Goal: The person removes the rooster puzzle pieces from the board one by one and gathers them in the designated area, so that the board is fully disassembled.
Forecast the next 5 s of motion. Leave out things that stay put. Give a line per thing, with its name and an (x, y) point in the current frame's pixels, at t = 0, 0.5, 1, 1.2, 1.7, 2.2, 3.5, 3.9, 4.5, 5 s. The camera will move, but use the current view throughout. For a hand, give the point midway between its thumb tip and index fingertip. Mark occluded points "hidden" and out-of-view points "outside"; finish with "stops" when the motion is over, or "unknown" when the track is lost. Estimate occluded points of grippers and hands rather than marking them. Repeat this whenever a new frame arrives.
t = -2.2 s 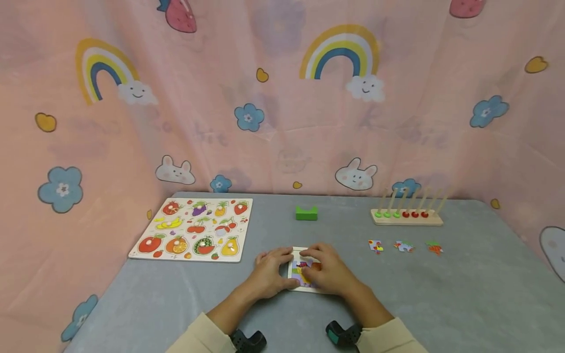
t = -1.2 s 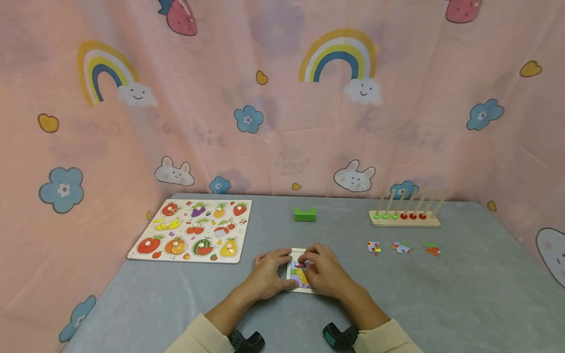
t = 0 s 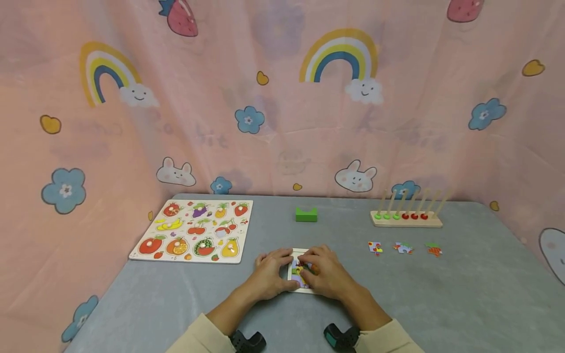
jigsaw piece with maroon, yellow and pale blue pattern: (299, 266) (304, 261) (330, 257) (345, 258) (376, 257) (383, 267) (384, 274) stops
right hand: (306, 264) (312, 258) (339, 254) (354, 255) (384, 256) (391, 263) (397, 259) (394, 243) (361, 235) (336, 240)

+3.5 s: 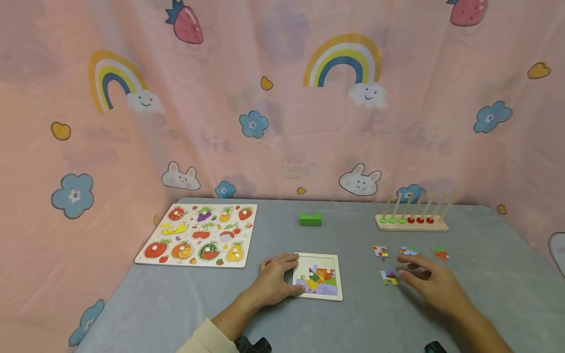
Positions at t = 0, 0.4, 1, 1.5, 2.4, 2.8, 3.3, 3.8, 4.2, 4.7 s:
jigsaw piece with green and orange pattern: (316, 275) (316, 275) (316, 275) (316, 275) (316, 275) (316, 273) (318, 272) (316, 272) (315, 273) (319, 264)
right hand: (403, 264) (400, 247) (367, 239) (341, 244) (324, 260) (321, 266) (323, 269) (325, 267) (322, 267) (328, 258)

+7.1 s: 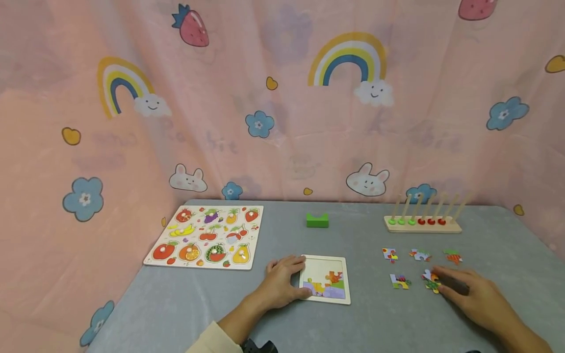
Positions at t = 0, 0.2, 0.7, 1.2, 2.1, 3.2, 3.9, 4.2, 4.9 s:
right hand: (440, 278) (440, 277) (439, 260) (409, 246) (351, 249) (337, 274) (339, 276) (340, 275) (344, 266)

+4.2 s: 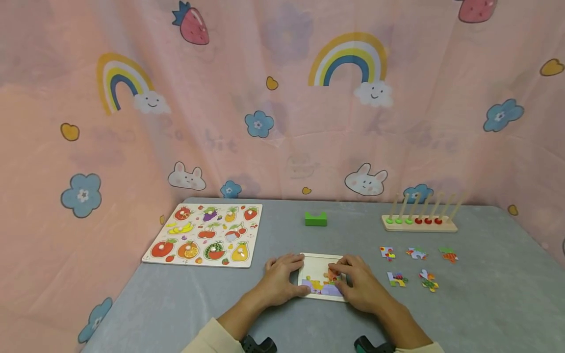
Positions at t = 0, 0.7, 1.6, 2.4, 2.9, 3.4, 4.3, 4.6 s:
jigsaw piece with orange tail pattern: (333, 275) (333, 269) (378, 260) (430, 265) (453, 273) (460, 281) (460, 287) (460, 289)
right hand: (338, 273) (343, 264) (388, 259) (439, 263) (458, 267) (467, 276) stops

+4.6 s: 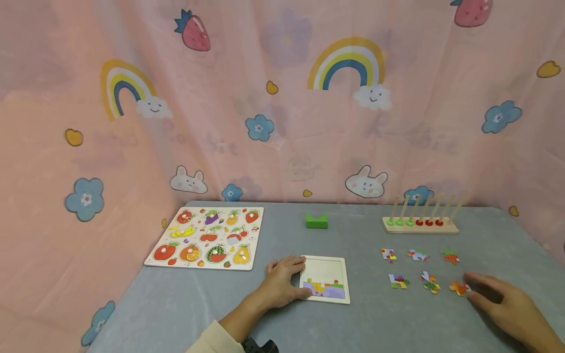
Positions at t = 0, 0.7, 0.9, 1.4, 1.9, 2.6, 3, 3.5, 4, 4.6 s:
right hand: (469, 279) (441, 257) (432, 257) (404, 251) (366, 250) (331, 256) (322, 262) (318, 274) (318, 281) (321, 281)

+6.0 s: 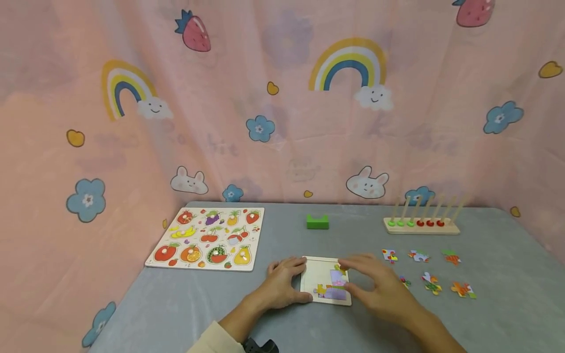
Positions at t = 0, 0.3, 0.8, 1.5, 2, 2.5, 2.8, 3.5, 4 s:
purple and yellow corner jigsaw piece: (339, 277) (357, 284) (388, 296) (411, 304) (409, 310) (408, 312) (409, 314) (409, 314) hidden
right hand: (347, 272) (368, 281) (397, 296) (418, 303) (417, 308) (416, 309) (417, 303) (378, 268) (342, 260)

